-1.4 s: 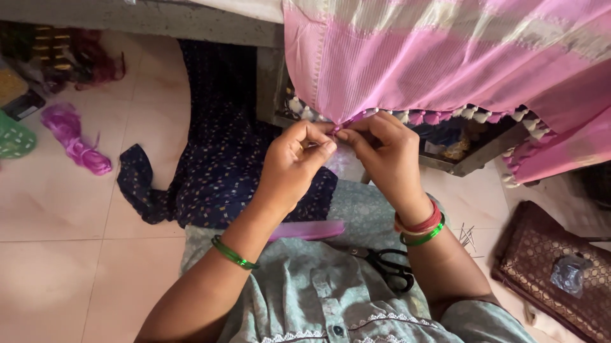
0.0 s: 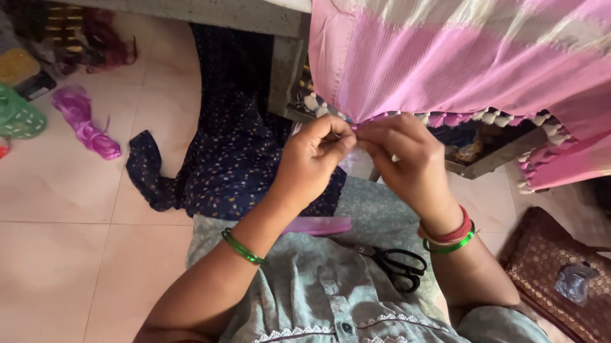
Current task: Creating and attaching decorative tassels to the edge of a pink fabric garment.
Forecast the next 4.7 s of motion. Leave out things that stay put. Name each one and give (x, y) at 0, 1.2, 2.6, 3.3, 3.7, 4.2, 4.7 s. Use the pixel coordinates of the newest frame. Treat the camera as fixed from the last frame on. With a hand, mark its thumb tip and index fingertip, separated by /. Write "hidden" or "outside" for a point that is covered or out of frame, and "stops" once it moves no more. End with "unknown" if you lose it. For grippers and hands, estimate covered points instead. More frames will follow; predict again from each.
pink fabric with tassels: (444, 57) (466, 53) (451, 58) (445, 59) (450, 62) (448, 56) (452, 52)
pink thread bunch with needle: (349, 133) (353, 143) (340, 139) (339, 140) (353, 163) (349, 164) (348, 147)
left hand: (353, 141)/(351, 137) (345, 138)/(356, 120) (361, 136)/(357, 128) (353, 139)/(348, 135) (358, 143)/(356, 138) (361, 145)/(354, 138) (335, 129)/(337, 127)
right hand: (366, 140)/(365, 130) (369, 143)/(369, 139) (379, 128)/(373, 112) (377, 134)/(369, 123) (380, 142)/(380, 137) (375, 143)/(380, 135) (373, 139)/(382, 143)

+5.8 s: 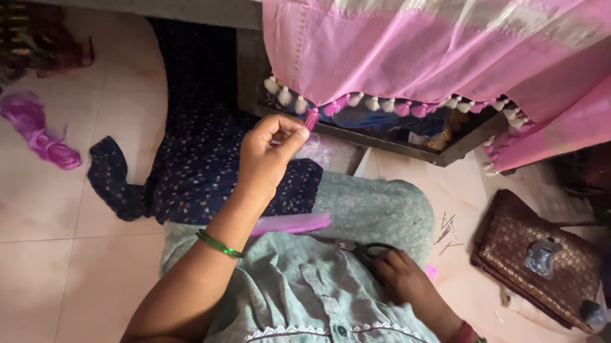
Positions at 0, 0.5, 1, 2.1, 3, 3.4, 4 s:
pink fabric with tassels: (411, 50) (397, 60) (375, 61) (396, 55) (396, 66) stops
black-handled scissors: (365, 252) (408, 265) (370, 195) (389, 150) (376, 261) (362, 235) (362, 235)
pink thread bunch with needle: (309, 124) (304, 128) (290, 124) (307, 125) (318, 155) (324, 155) (455, 170)
left hand: (307, 133)/(304, 135) (302, 118)/(297, 121) (289, 123)/(283, 128) (311, 124)/(313, 124) (316, 134)/(325, 136) (312, 128)/(316, 126) (302, 167)/(302, 164)
right hand: (383, 279)/(373, 265) (406, 287)/(406, 276) (390, 237)/(389, 232) (393, 186)/(412, 157) (397, 259)/(383, 245) (337, 184)/(333, 172) (463, 203)/(460, 201)

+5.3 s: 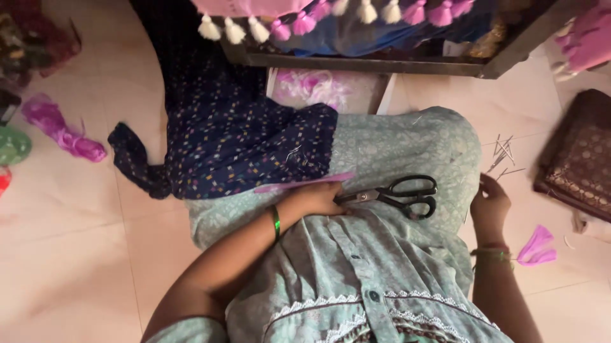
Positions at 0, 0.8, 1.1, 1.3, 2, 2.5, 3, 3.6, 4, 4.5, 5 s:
pink fabric with tassels: (315, 6) (315, 6) (315, 6) (315, 6) (315, 6) outside outside outside outside outside outside
magenta and yellow glue tube: hidden hidden hidden hidden (485, 180) (474, 89) (444, 83) (480, 100) outside (553, 135) (533, 156)
left hand: (347, 214)/(337, 197) (305, 201)/(310, 192) (320, 199)/(321, 191) (322, 196)/(323, 187) (327, 75)/(321, 39) (313, 38)/(311, 15) (337, 100)/(343, 75) (345, 106)/(349, 86) (330, 74)/(337, 60) (308, 68)/(310, 57) (316, 74)/(318, 66)
right hand: (478, 184)/(478, 174) (433, 176)/(442, 158) (416, 199)/(426, 177) (425, 232)/(443, 211) (475, 189)/(488, 173) (457, 101)/(480, 83) (453, 96)/(469, 72) (473, 86)/(507, 80) outside (536, 127)/(545, 123) (510, 145)/(515, 145)

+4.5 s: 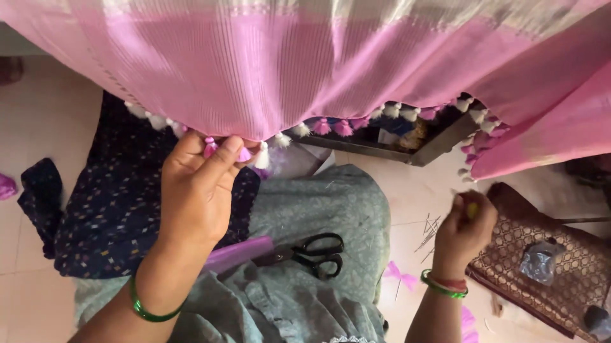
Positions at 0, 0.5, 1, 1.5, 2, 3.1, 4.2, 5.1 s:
pink fabric with tassels: (325, 57) (330, 61) (324, 57) (304, 64) (303, 71) (302, 62) (297, 69) (289, 79)
magenta and yellow glue tube: (468, 208) (455, 223) (461, 178) (320, 196) (311, 197) (266, 196) (319, 192) (284, 191)
left hand: (235, 144)/(239, 134) (242, 151)/(245, 144) (264, 166)/(272, 155) (264, 187)/(272, 171) (267, 190)/(276, 169) (243, 187)/(265, 173) (214, 165)/(218, 121) (234, 182)/(223, 156)
right hand: (455, 199)/(462, 196) (437, 210)/(442, 211) (442, 176)/(482, 161) (310, 210)/(333, 187) (305, 208)/(329, 187) (259, 213)/(282, 185) (315, 212)/(335, 174) (271, 205)/(304, 174)

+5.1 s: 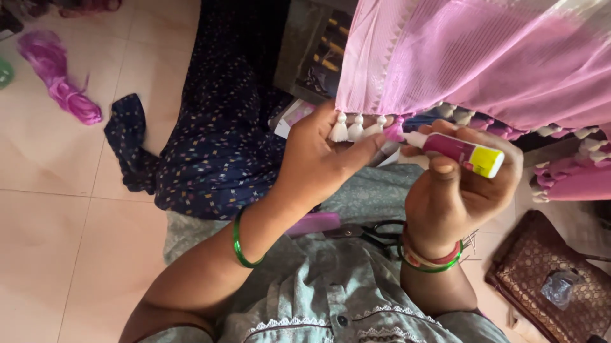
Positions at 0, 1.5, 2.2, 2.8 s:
pink fabric with tassels: (477, 59) (482, 52) (506, 62) (506, 62)
magenta and yellow glue tube: (455, 151) (406, 142) (498, 142) hidden
left hand: (384, 138)/(377, 113) (358, 134)/(371, 131) (361, 138)/(365, 109) (341, 151)/(346, 136)
right hand: (448, 159)/(473, 141) (397, 153)/(419, 133) (485, 144)/(513, 134) (439, 250)/(444, 244)

